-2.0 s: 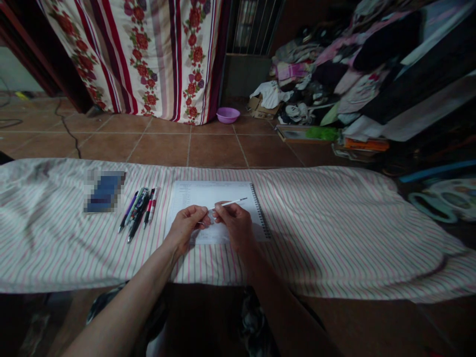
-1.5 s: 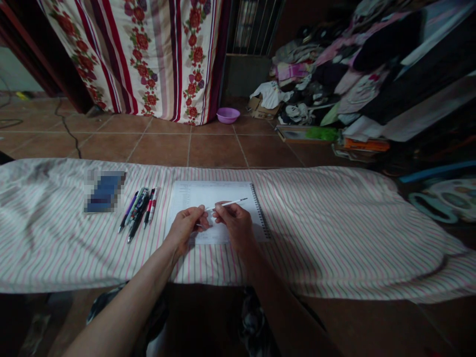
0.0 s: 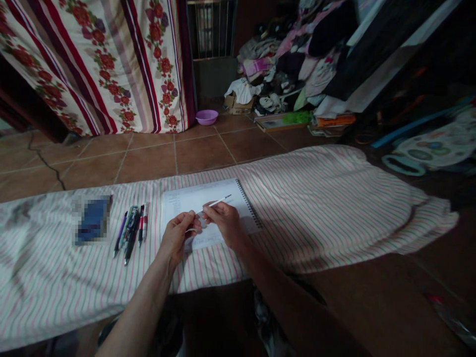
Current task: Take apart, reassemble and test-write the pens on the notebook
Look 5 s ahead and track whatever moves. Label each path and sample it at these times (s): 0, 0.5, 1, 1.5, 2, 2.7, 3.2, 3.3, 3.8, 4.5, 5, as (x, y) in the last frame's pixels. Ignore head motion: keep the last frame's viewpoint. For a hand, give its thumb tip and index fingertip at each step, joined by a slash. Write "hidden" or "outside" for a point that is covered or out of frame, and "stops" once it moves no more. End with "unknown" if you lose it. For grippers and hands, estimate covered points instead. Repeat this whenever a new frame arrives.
left hand: (196, 212)/(197, 219) (196, 212)/(198, 220) (197, 213)/(198, 219) (198, 214)/(198, 222) (196, 212)/(197, 219) (196, 212)/(197, 219) (193, 209)/(196, 218) (189, 209)/(190, 217) (186, 222)/(188, 217) (185, 214)/(189, 214) (188, 216)/(191, 214)
right hand: (204, 208)/(205, 210) (203, 207)/(204, 210) (204, 207)/(204, 209) (203, 207)/(204, 210) (204, 207)/(204, 210) (204, 206)/(205, 209) (206, 206)/(206, 208) (209, 203)/(210, 206) (212, 202)/(213, 205) stops

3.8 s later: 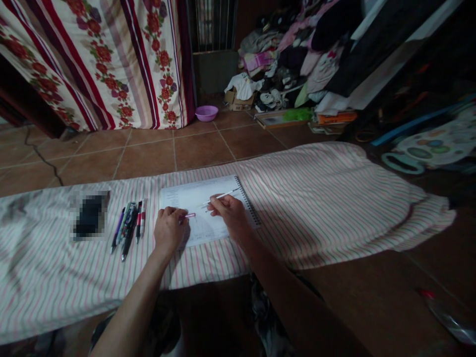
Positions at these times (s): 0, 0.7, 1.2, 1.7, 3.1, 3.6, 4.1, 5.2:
white ink refill with dark tip: (220, 196) (220, 195) (218, 197) (216, 198) (215, 199) (211, 201) (206, 205) (205, 204)
left hand: (185, 218)/(187, 214) (183, 210)/(188, 210) (186, 212)/(190, 211) (189, 213)/(192, 213) (191, 214)/(194, 213) (197, 215)/(199, 216) (200, 217)/(201, 214) (200, 216)/(201, 215)
right hand: (211, 198)/(211, 201) (214, 195)/(214, 199) (211, 198)/(211, 200) (208, 201)/(209, 202) (205, 203)/(206, 205) (202, 207)/(202, 208) (199, 212)/(199, 207) (203, 207)/(200, 204)

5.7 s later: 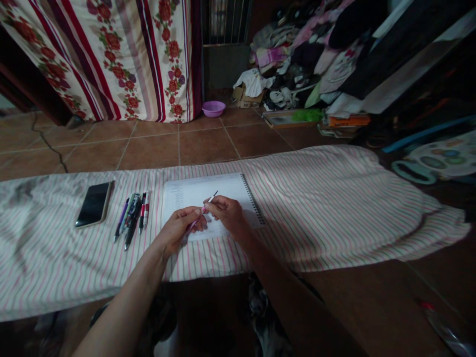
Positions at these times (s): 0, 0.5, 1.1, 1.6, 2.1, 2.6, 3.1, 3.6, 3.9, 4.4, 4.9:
white ink refill with dark tip: (209, 202) (207, 201) (207, 203) (208, 202) (199, 200) (187, 195) (187, 197) (192, 201) (194, 202) stops
pink pen barrel: (196, 220) (195, 219) (196, 220) (197, 221) (189, 219) (180, 214) (179, 215) (184, 216) stops
left hand: (204, 210)/(207, 219) (203, 209)/(206, 216) (205, 210)/(206, 219) (205, 211)/(207, 220) (195, 208)/(199, 212) (184, 207)/(188, 206) (187, 207)/(188, 207) (191, 209)/(192, 211) (194, 210)/(194, 212) stops
right hand: (206, 204)/(204, 207) (208, 201)/(203, 199) (207, 202)/(207, 205) (205, 204)/(208, 207) (220, 199)/(216, 196) (225, 200)/(221, 196) (229, 195)/(226, 193) (215, 207)/(211, 204) (215, 208)/(211, 205) (215, 206)/(212, 208) (218, 201)/(216, 202)

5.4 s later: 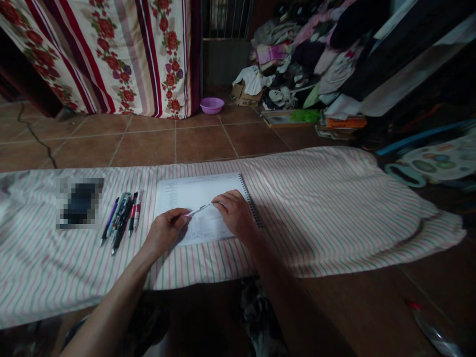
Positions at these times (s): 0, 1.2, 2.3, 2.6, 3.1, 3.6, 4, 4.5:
left hand: (189, 217)/(190, 214) (189, 217)/(191, 215) (191, 217)/(193, 214) (194, 217)/(196, 216) stops
right hand: (214, 203)/(211, 206) (212, 206)/(210, 207) (211, 207)/(205, 205) (215, 204)/(208, 193) (226, 197)/(220, 187) (223, 205)/(221, 202) (221, 201)/(216, 193) (215, 203)/(209, 196)

